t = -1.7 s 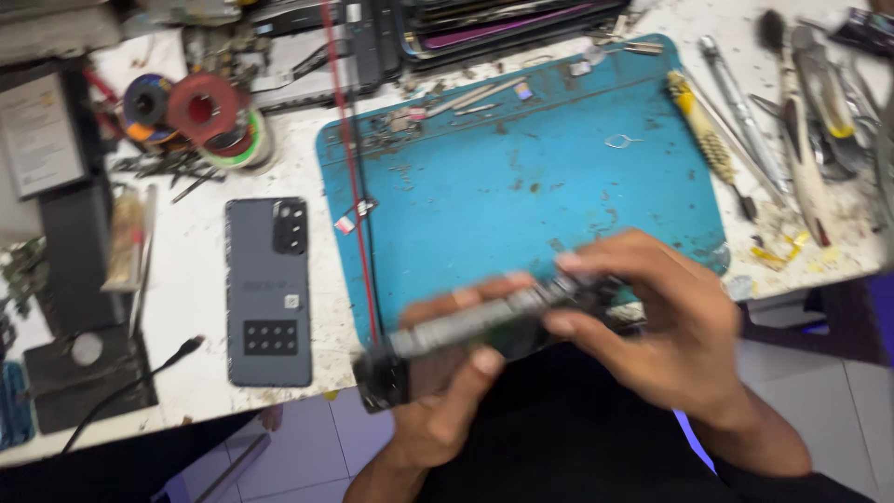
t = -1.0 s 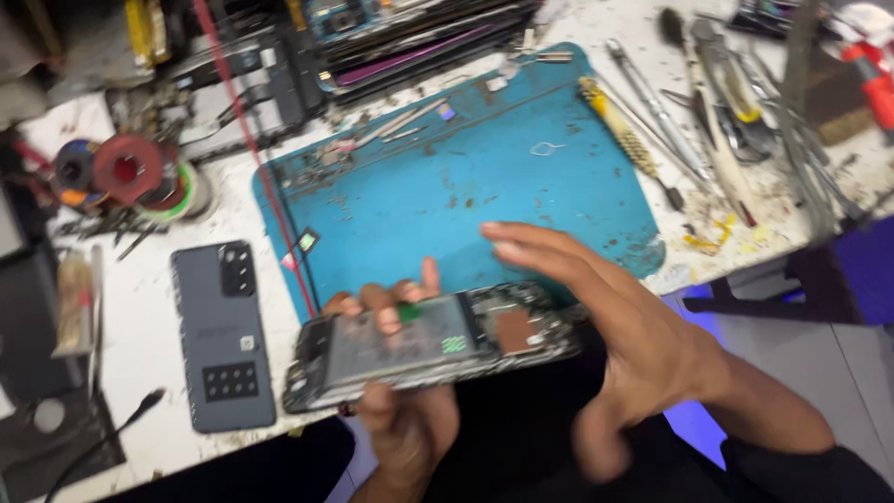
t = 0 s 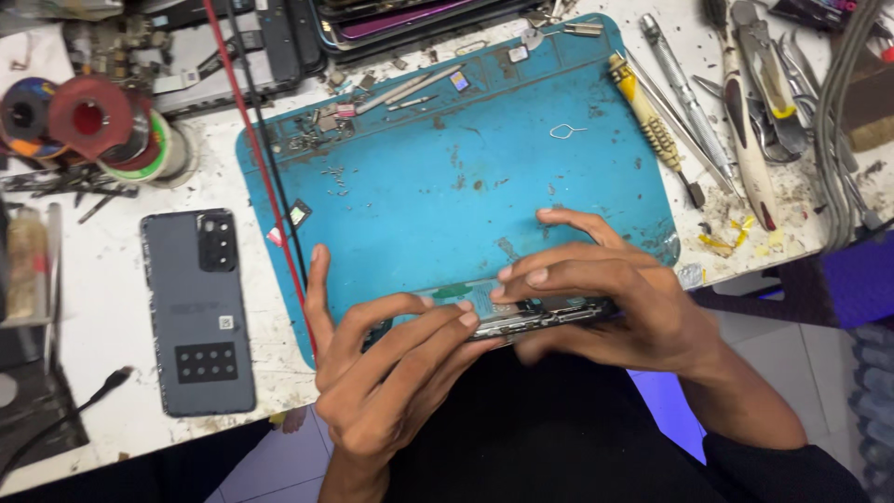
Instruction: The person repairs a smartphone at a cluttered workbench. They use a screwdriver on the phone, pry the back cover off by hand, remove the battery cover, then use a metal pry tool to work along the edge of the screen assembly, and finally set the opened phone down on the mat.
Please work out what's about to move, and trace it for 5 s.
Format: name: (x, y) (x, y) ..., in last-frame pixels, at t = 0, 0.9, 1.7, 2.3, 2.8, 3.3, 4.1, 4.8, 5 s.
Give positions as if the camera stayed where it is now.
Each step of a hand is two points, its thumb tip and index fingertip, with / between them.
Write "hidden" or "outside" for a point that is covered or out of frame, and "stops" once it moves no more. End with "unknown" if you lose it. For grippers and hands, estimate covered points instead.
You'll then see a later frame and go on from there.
opened smartphone with exposed battery: (489, 310) (471, 284) (455, 293) (447, 290) (452, 289) (446, 288) (442, 285) (446, 278) (447, 278)
metal tweezers used as a pry tool: (677, 123) (677, 123) (677, 123) (677, 123) hidden hidden (616, 298) stops
left hand: (492, 340)/(472, 318) (493, 328)/(455, 306) (477, 330)/(441, 307) (473, 328)/(436, 303) (479, 328)/(442, 303) (470, 323)/(434, 306) (476, 306)/(439, 296) stops
right hand: (535, 356)/(535, 278) (743, 148)/(733, 134) (690, 126)/(694, 94) (722, 133)/(720, 92) (678, 120)/(692, 92) (670, 228)/(678, 199) (584, 307)/(586, 270) (576, 293)/(593, 269) (577, 301)/(593, 267)

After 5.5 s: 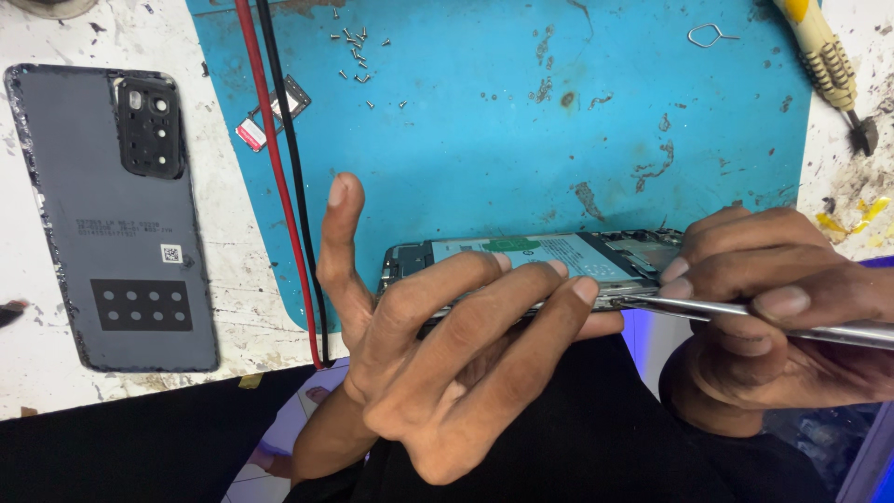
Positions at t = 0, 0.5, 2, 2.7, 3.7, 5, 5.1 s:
left hand: (624, 321)/(581, 302) (628, 318)/(584, 298) (625, 281)/(608, 297) (602, 279)/(603, 299) (624, 282)/(608, 296) (622, 293)/(604, 300) (618, 294)/(605, 299)
right hand: (755, 335)/(781, 284) (754, 333)/(782, 280) (723, 335)/(773, 289) (756, 317)/(764, 300) (756, 321)/(761, 294) (720, 344)/(768, 297) (704, 353)/(761, 303)

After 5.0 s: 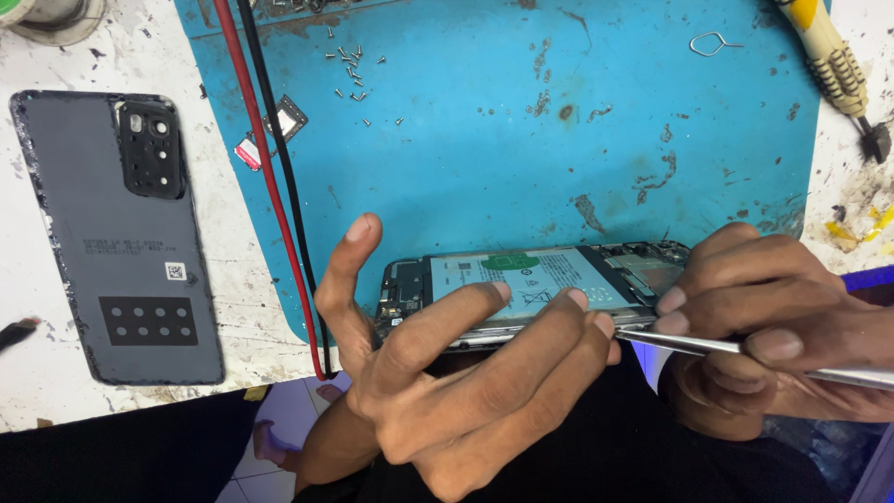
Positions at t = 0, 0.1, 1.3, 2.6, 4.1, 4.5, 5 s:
left hand: (616, 332)/(597, 342) (613, 333)/(598, 341) (620, 336)/(602, 341) (625, 335)/(603, 336) (627, 342)/(602, 339) stops
right hand: (720, 375)/(767, 335) (704, 382)/(760, 340) (702, 368)/(762, 336) (703, 368)/(763, 336) (713, 358)/(758, 331) (718, 352)/(744, 337) (713, 355)/(760, 328)

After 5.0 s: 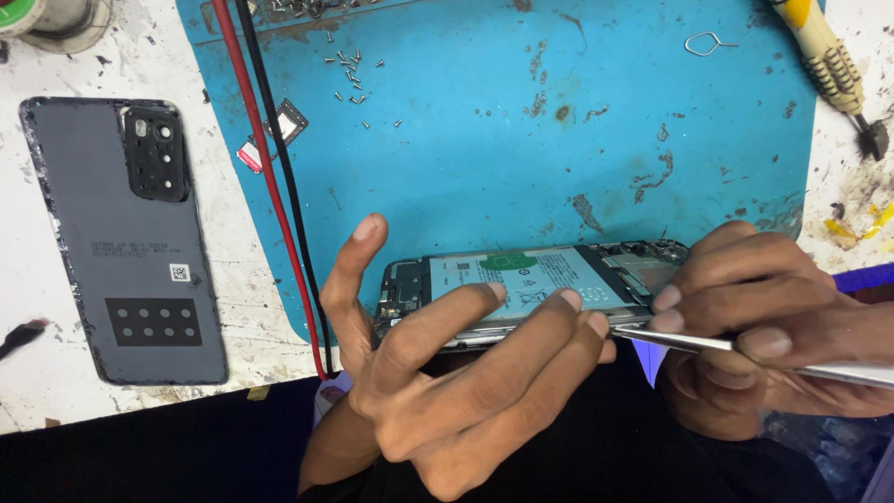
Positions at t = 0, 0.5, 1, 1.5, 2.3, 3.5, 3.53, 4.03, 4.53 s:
opened smartphone with exposed battery: (550, 289) (561, 303) (573, 324) (575, 320) (565, 291) (552, 285) stops
metal tweezers used as a pry tool: (768, 354) (827, 349) outside outside (819, 348) (798, 342) stops
left hand: (624, 341)/(598, 336) (611, 346)/(598, 353) (612, 365)/(593, 351) (610, 364)/(585, 344) (616, 334)/(590, 334) stops
right hand: (710, 354)/(755, 327) (800, 383)/(834, 318) (883, 347)/outside (829, 359)/(817, 307) (738, 344)/(785, 312) (712, 366)/(750, 321) (717, 360)/(757, 316) (733, 348)/(770, 321) (708, 349)/(740, 334)

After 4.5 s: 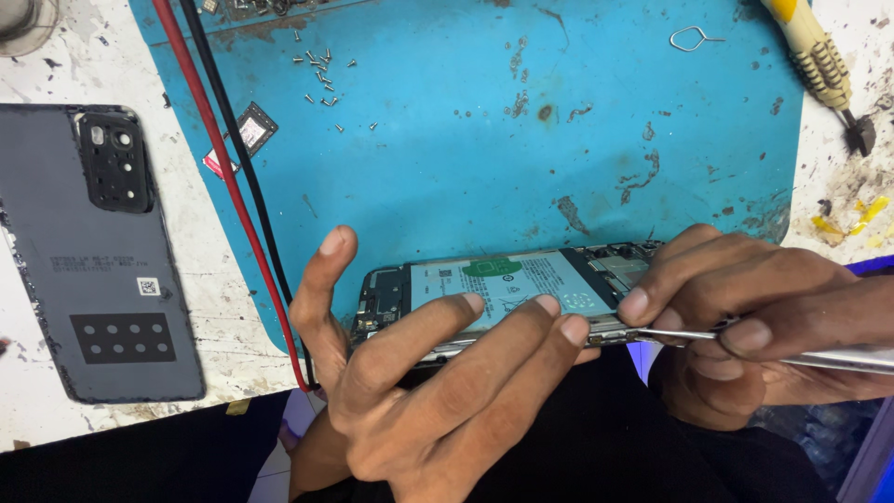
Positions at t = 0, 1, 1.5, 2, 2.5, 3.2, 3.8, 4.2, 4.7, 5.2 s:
metal tweezers used as a pry tool: (782, 348) (782, 349) (785, 349) (784, 351) (787, 350) (789, 351) (790, 352) (787, 350) (794, 348) (804, 359)
right hand: (693, 358)/(725, 343) (697, 357)/(720, 351) (731, 371)/(743, 336) (683, 357)/(706, 353) (705, 364)/(714, 358) (706, 368)/(733, 342) (690, 357)/(733, 336) (695, 350)/(716, 341) (708, 351)/(755, 322) (709, 353)/(767, 322)

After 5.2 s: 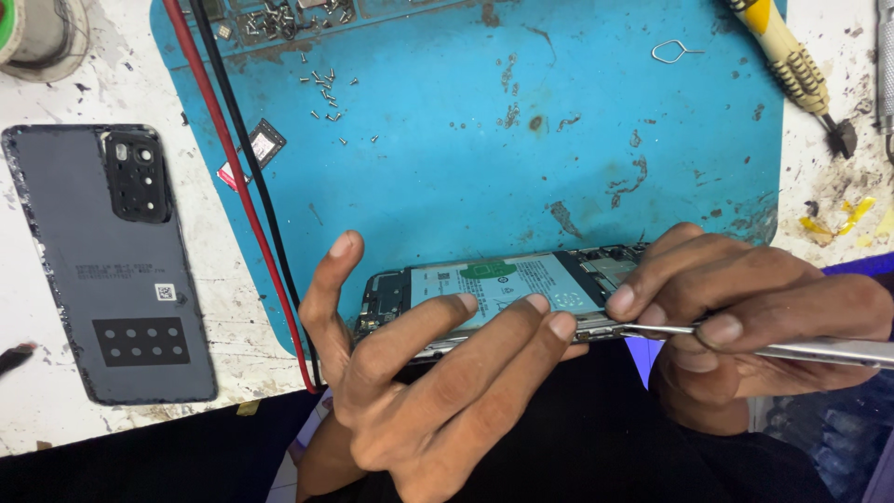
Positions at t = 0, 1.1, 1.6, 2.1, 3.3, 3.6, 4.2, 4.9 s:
opened smartphone with exposed battery: (528, 295) hidden (576, 449) outside (568, 438) (561, 444) (555, 432) (686, 298)
metal tweezers used as a pry tool: (771, 342) outside stops
right hand: (686, 340)/(736, 309) (691, 425)/(795, 290) (808, 476)/outside outside/(633, 335) (668, 472)/(801, 439) (639, 422)/(682, 432) (697, 439)/(793, 373) (687, 276)/(707, 225)

